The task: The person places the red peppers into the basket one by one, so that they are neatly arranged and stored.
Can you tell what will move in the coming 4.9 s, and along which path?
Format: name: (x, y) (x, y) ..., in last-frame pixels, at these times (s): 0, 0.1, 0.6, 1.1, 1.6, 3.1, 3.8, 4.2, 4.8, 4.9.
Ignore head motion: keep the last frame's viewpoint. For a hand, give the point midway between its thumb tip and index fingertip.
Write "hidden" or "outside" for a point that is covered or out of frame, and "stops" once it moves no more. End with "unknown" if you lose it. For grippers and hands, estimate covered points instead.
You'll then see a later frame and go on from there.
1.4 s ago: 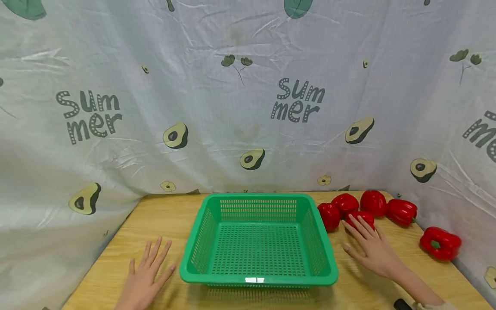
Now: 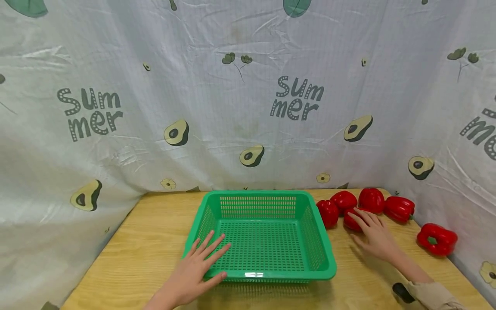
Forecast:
red bell pepper: (357, 220) (357, 220) (357, 220) (357, 219) (357, 219) (355, 223) (348, 219) (337, 217) (323, 212) (320, 211)
right hand: (347, 225) (347, 223) (342, 219) (345, 220) (348, 220) (347, 221) (339, 218) (331, 217) (314, 213) (311, 212)

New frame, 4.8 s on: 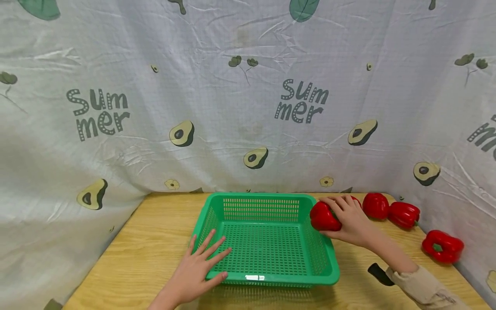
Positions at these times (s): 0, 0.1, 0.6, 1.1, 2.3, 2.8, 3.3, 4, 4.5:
red bell pepper: (326, 216) (323, 215) (314, 214) (308, 212) (300, 208) (297, 209) (296, 217) stops
right hand: (317, 217) (314, 215) (303, 214) (298, 212) (287, 214) (287, 216) (286, 222) (282, 224) (281, 220)

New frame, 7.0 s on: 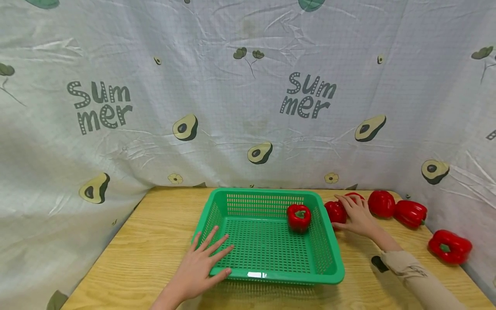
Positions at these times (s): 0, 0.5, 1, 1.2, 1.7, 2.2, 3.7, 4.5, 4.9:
red bell pepper: (336, 214) (335, 214) (336, 214) (336, 214) (338, 218) (339, 217) (338, 213) (325, 218) (315, 223)
right hand: (330, 211) (329, 210) (329, 214) (329, 214) (331, 217) (333, 216) (332, 214) (315, 217) (305, 221)

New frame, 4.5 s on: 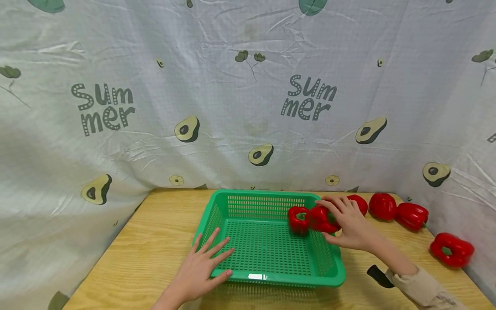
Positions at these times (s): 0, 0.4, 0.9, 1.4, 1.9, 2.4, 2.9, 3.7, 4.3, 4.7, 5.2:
red bell pepper: (325, 219) (315, 224) (309, 228) (306, 232) (304, 236) (302, 242) stops
right hand: (316, 218) (305, 222) (297, 230) (295, 236) (293, 239) (295, 242) (295, 245) (298, 236) (321, 223) (341, 206) (351, 198)

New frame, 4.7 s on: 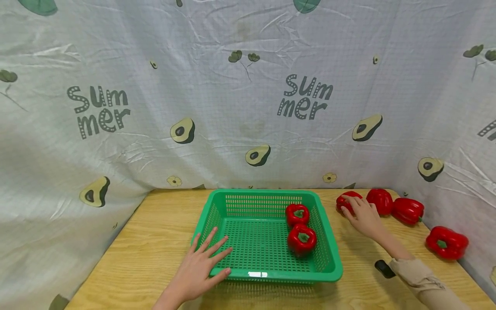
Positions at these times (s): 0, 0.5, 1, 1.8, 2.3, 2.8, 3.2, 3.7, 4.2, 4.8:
red bell pepper: (350, 203) (350, 203) (348, 203) (343, 204) (339, 205) (340, 208) (342, 207) (339, 199) (313, 187) (280, 188)
right hand: (338, 203) (348, 195) (349, 193) (340, 199) (332, 202) (331, 205) (334, 205) (332, 197) (305, 185) (270, 187)

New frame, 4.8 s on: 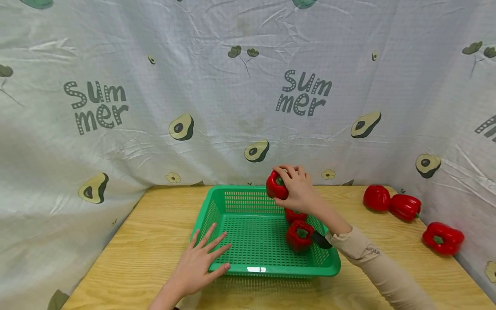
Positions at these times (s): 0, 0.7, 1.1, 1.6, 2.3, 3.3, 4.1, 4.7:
red bell pepper: (279, 185) (267, 197) (268, 202) (273, 204) (273, 208) (272, 214) stops
right hand: (269, 183) (257, 196) (259, 202) (264, 204) (264, 209) (264, 215) (263, 215) (265, 212)

